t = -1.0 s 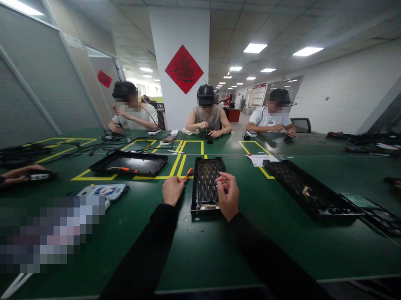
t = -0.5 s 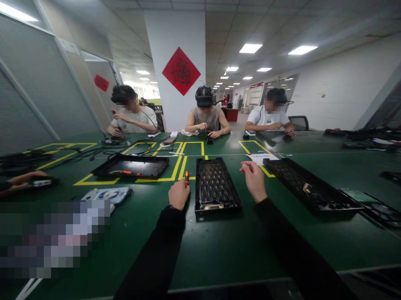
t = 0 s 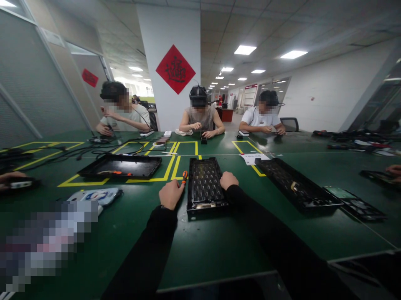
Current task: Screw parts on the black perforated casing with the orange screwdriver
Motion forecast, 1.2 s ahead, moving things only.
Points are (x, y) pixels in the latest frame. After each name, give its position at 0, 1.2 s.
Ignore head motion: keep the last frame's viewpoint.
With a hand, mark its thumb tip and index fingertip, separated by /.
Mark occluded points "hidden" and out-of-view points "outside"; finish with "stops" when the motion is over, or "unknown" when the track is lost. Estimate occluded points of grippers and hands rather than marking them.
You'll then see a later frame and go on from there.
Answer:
black perforated casing: (206, 184) (287, 172)
left hand: (184, 183)/(178, 188) (277, 203)/(284, 197)
right hand: (222, 179)/(222, 180) (297, 153)/(296, 161)

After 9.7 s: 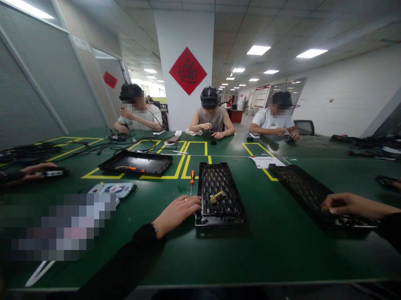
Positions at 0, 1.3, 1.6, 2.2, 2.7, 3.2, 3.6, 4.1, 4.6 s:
small tan circuit board: (217, 197) (217, 197) (215, 191) (211, 190) (209, 209) stops
left hand: (197, 211)/(202, 210) (197, 186)/(197, 177) (196, 184)/(197, 176) (193, 180)/(196, 173) (196, 185)/(201, 174) (196, 185)/(200, 174) (196, 185)/(200, 175) (196, 185)/(200, 175) (192, 179)/(193, 177)
right hand: (331, 211)/(330, 212) (287, 191)/(286, 187) (228, 187)/(223, 187) (214, 191)/(212, 190) (212, 211)/(212, 210) stops

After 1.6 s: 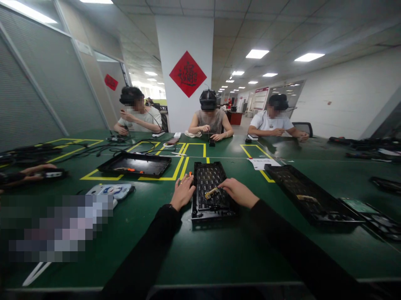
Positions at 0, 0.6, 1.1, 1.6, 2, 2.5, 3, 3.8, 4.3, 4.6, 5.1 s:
orange screwdriver: (190, 176) (190, 176) (190, 176) (190, 176) (190, 176) (190, 176) (192, 178) (185, 169) (195, 169) (197, 171) (199, 174)
small tan circuit board: (212, 193) (208, 191) (206, 210) stops
left hand: (194, 186)/(195, 177) (191, 181)/(194, 174) (194, 187)/(199, 176) (194, 187)/(198, 176) (194, 187)/(198, 176) (195, 187)/(198, 177) (190, 181)/(192, 178) (186, 179)/(185, 180) (193, 178)/(193, 182) (197, 183)/(191, 189) (197, 186)/(190, 191)
right hand: (226, 189)/(221, 189) (211, 193)/(210, 192) (209, 212)/(209, 211) stops

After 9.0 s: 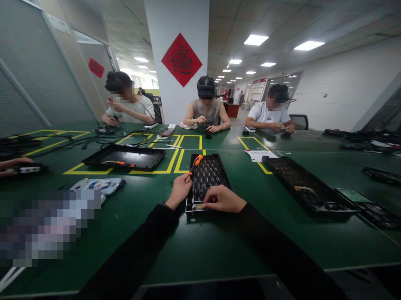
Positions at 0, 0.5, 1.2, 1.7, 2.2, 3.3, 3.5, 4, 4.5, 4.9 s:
orange screwdriver: (194, 166) (194, 166) (194, 166) (194, 167) (179, 165) (189, 166) stops
left hand: (190, 182)/(185, 184) (189, 183)/(185, 184) (189, 183)/(185, 184) (190, 182)/(184, 184) (185, 171)/(181, 183) (190, 179)/(184, 184) stops

